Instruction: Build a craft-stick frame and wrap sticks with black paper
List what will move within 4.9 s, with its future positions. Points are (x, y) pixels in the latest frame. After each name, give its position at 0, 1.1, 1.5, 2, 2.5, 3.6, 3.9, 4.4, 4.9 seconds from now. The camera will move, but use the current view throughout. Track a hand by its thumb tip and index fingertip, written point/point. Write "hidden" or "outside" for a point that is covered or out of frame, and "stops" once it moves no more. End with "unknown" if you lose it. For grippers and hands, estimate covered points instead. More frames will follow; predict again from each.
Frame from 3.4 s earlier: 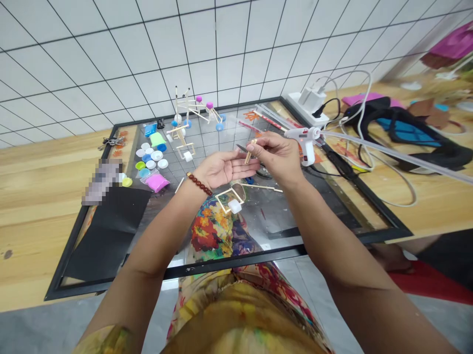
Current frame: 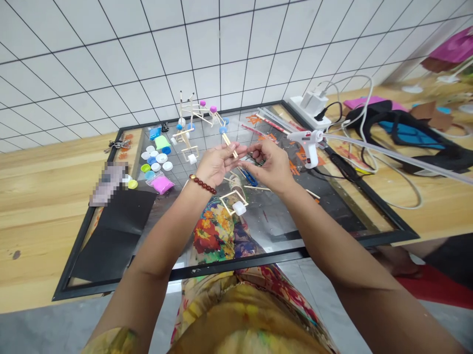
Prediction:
pair of short wooden sticks: (230, 146) (227, 144) (232, 144) (234, 149) (235, 151) (238, 152) (239, 152) (239, 152) (241, 148)
small blue-handled cutters: (251, 179) (252, 181) (252, 171) (253, 155) (252, 152) (254, 152) (258, 150) (258, 152) (260, 146)
left hand: (236, 145)/(237, 145) (233, 144)/(235, 145) (238, 148)/(240, 147) (238, 155)/(240, 155) (233, 155)/(242, 156) (235, 154)/(243, 157) (240, 155)/(238, 165) (246, 154)/(237, 171) (247, 148)/(243, 160)
right hand: (240, 162)/(246, 153) (246, 174)/(251, 171) (250, 172)/(252, 172) (254, 148)/(248, 146) (244, 157)/(244, 155) (245, 156)/(246, 162) (249, 157)/(246, 163) (249, 162)/(250, 170) (248, 154)/(247, 162)

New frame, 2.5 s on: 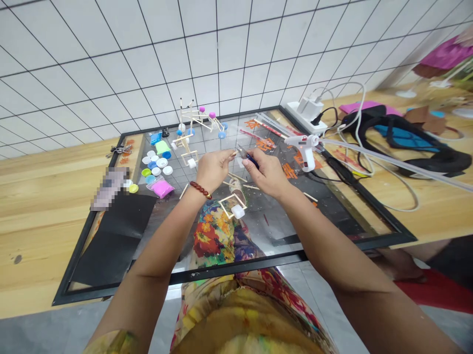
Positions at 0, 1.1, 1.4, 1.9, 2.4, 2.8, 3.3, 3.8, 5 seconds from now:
left hand: (232, 159)/(240, 160) (232, 159)/(241, 161) (237, 159)/(236, 170) (242, 159)/(235, 175) (244, 153)/(241, 165) (238, 156)/(234, 160) (242, 162)/(236, 176) (233, 157)/(232, 161) (244, 160)/(236, 172)
right hand: (242, 161)/(242, 159) (242, 161)/(243, 166) (245, 162)/(244, 167) (245, 166)/(247, 174) (245, 159)/(245, 166) (244, 159)/(244, 170) (244, 169)/(241, 175) (244, 156)/(244, 165) (245, 163)/(242, 171)

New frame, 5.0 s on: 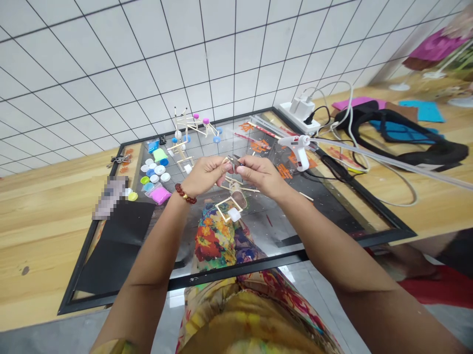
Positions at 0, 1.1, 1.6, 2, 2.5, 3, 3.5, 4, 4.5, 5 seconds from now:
pair of short wooden sticks: (225, 161) (226, 158) (224, 161) (228, 157) (231, 162) (218, 152) (226, 157) (229, 159) (233, 162) (235, 162)
left hand: (235, 164)/(230, 177) (232, 160)/(228, 172) (235, 164)/(228, 177) (233, 158)/(231, 167) (231, 163)/(230, 170) (228, 152)/(231, 164) (234, 157)/(226, 173) (233, 161)/(233, 171) (229, 162)/(237, 156) (232, 162)/(235, 156)

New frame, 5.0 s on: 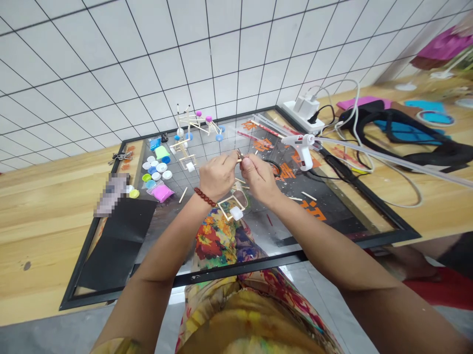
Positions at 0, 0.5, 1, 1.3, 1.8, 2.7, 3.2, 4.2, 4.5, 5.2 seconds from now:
pair of short wooden sticks: (238, 160) (217, 148) (211, 146) (209, 148) (212, 146) (203, 149) (208, 146) (198, 138) (198, 138) (204, 139)
small blue-handled cutters: (240, 157) (220, 145) (214, 144) (213, 145) (215, 147) (214, 151) (214, 148) (235, 145) (234, 152) (236, 147)
left hand: (235, 160)/(237, 154) (215, 151)/(215, 156) (211, 145)/(215, 157) (209, 146)/(214, 154) (212, 146)/(216, 157) (214, 146)/(212, 165) (210, 147)/(209, 163) (210, 129)/(214, 149) (208, 129)/(212, 150) (216, 132)/(217, 155)
right hand: (243, 158)/(243, 172) (218, 149)/(222, 161) (212, 147)/(218, 154) (212, 147)/(216, 157) (217, 147)/(220, 158) (215, 153)/(217, 165) (211, 146)/(219, 160) (212, 147)/(216, 138) (214, 151)/(206, 145) (218, 141)/(218, 144)

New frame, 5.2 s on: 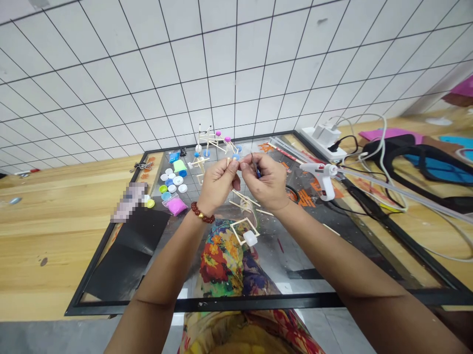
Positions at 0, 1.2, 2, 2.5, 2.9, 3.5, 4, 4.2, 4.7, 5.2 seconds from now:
pair of short wooden sticks: (228, 162) (232, 166) (223, 174) (228, 166) (222, 173) (231, 165) (227, 166) (231, 168) (228, 172) (228, 165)
small blue-handled cutters: (257, 172) (239, 165) (234, 176) (235, 166) (234, 174) (238, 163) (237, 169) (237, 166) (237, 173) (236, 165)
left hand: (241, 158)/(237, 177) (233, 165)/(237, 176) (233, 177)/(230, 190) (231, 167)/(229, 181) (235, 177)/(230, 189) (229, 165)/(231, 169) (237, 168)/(231, 185) (233, 168)/(230, 180) (236, 171)/(234, 189) (235, 165)/(231, 183)
right hand: (240, 166)/(239, 167) (236, 168)/(239, 174) (234, 181)/(233, 190) (234, 167)/(242, 180) (233, 180)/(235, 188) (235, 165)/(246, 178) (237, 170)/(247, 181) (236, 169)/(245, 181) (238, 177)/(239, 187) (234, 166)/(241, 180)

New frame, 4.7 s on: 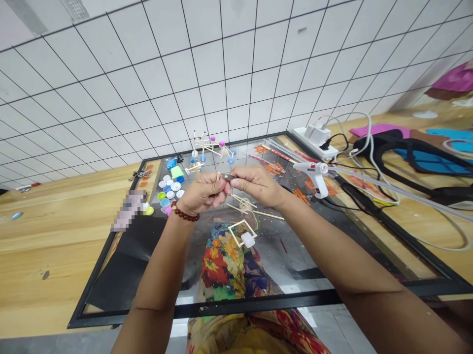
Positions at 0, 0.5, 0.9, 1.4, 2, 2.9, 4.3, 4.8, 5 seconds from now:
pair of short wooden sticks: (221, 177) (221, 170) (222, 176) (222, 169) (224, 169) (216, 168) (226, 170) (213, 173) (218, 169)
small blue-handled cutters: (229, 178) (228, 170) (232, 178) (229, 169) (230, 167) (229, 168) (230, 167) (224, 176) (226, 170)
left hand: (227, 176)/(228, 193) (228, 170)/(225, 187) (230, 178)/(226, 195) (227, 169)/(224, 184) (226, 168)/(225, 175) (229, 166)/(229, 177) (226, 169)/(228, 168) (222, 173)/(221, 187) (228, 170)/(223, 185)
right hand: (229, 181)/(232, 190) (226, 171)/(234, 183) (233, 183)/(242, 190) (228, 171)/(241, 181) (229, 169)/(242, 181) (229, 170)/(243, 181) (229, 167)/(236, 181) (225, 177)/(227, 189) (225, 171)/(233, 184)

